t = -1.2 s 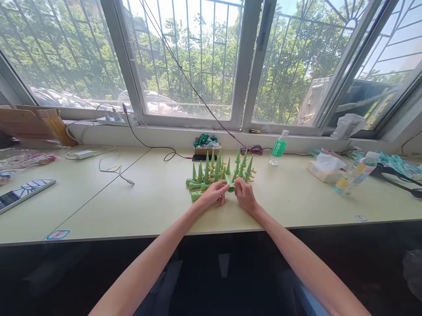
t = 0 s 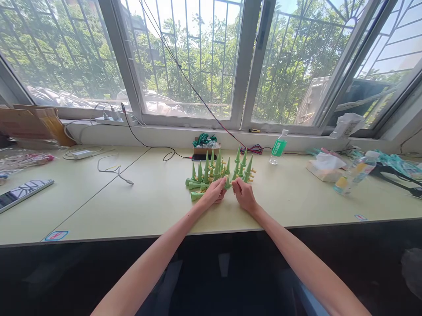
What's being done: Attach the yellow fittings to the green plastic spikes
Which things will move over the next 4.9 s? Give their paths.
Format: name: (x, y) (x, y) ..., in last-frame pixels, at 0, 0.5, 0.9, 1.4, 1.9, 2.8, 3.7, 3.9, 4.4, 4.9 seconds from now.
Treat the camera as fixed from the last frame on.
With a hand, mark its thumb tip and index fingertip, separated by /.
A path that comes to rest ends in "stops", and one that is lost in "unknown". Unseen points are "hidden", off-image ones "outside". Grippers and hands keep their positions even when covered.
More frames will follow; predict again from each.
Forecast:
left hand: (227, 178)/(225, 188) (231, 184)/(230, 183) (230, 186)/(229, 179) (231, 186)/(229, 176) (222, 173)/(227, 195) (228, 180)/(229, 192) (230, 182)/(229, 180) (226, 176)/(226, 180) (228, 181)/(227, 182) (231, 186)/(229, 180)

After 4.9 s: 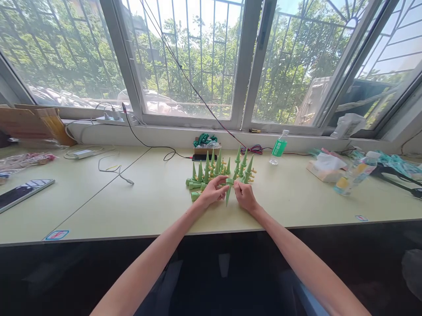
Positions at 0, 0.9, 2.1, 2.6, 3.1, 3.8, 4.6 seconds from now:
green plastic spike: (228, 190) (225, 183) (230, 180) (226, 183) (226, 185) (229, 187) (230, 185)
left hand: (231, 186)/(230, 180) (223, 174)/(230, 181) (229, 179)/(228, 179) (224, 174)/(224, 184) (224, 176)/(229, 184) (231, 183)/(229, 180) (226, 177)/(225, 182)

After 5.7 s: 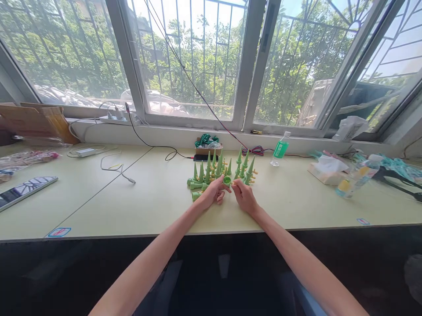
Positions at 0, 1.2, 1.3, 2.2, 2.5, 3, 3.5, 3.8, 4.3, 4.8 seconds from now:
left hand: (225, 175)/(229, 186) (231, 186)/(233, 179) (231, 187)/(234, 178) (233, 191)/(232, 183) (232, 183)/(230, 179) (230, 181)/(229, 183) (234, 190)/(232, 181) (229, 180)/(228, 182) (224, 174)/(225, 182) (227, 178)/(229, 182)

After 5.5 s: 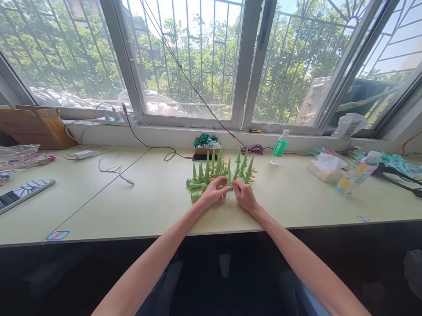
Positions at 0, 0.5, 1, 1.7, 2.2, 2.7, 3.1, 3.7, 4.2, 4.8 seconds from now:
green plastic spike: (229, 181) (230, 182) (232, 181) (229, 191) (230, 189) (231, 193) (230, 186) (226, 184) (226, 184) (228, 181)
left hand: (233, 187)/(230, 180) (233, 190)/(231, 183) (227, 177)/(228, 181) (231, 184)/(229, 184) (230, 180)/(228, 181) (225, 176)/(229, 185) (229, 180)/(228, 183) (228, 178)/(224, 183) (231, 182)/(226, 181) (232, 190)/(228, 183)
right hand: (233, 183)/(238, 191) (234, 183)/(237, 193) (237, 180)/(238, 188) (233, 184)/(235, 193) (235, 182)/(238, 191) (232, 184)/(233, 190) (233, 183)/(233, 187) (231, 186)/(230, 184) (234, 182)/(235, 186) (233, 182)/(236, 191)

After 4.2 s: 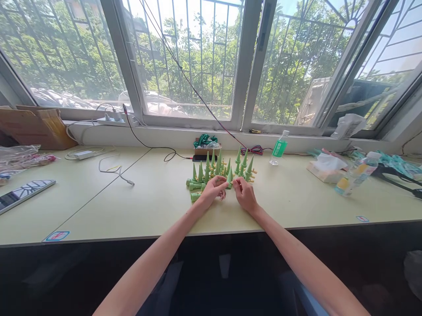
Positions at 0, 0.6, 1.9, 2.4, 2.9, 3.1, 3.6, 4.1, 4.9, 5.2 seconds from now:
green plastic spike: (226, 184) (228, 181) (229, 192) (228, 190) (226, 194) stops

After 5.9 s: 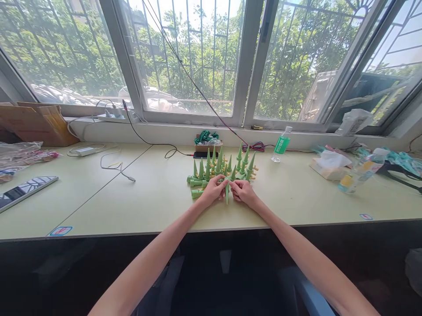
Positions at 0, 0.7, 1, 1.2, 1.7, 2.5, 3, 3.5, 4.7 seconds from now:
right hand: (229, 182)/(235, 190) (229, 182)/(233, 192) (231, 180)/(232, 192) (230, 181)/(231, 192) (230, 181)/(231, 192) (229, 183)/(230, 193) (230, 181)/(231, 191) (246, 173)/(246, 181) (253, 186)/(251, 187)

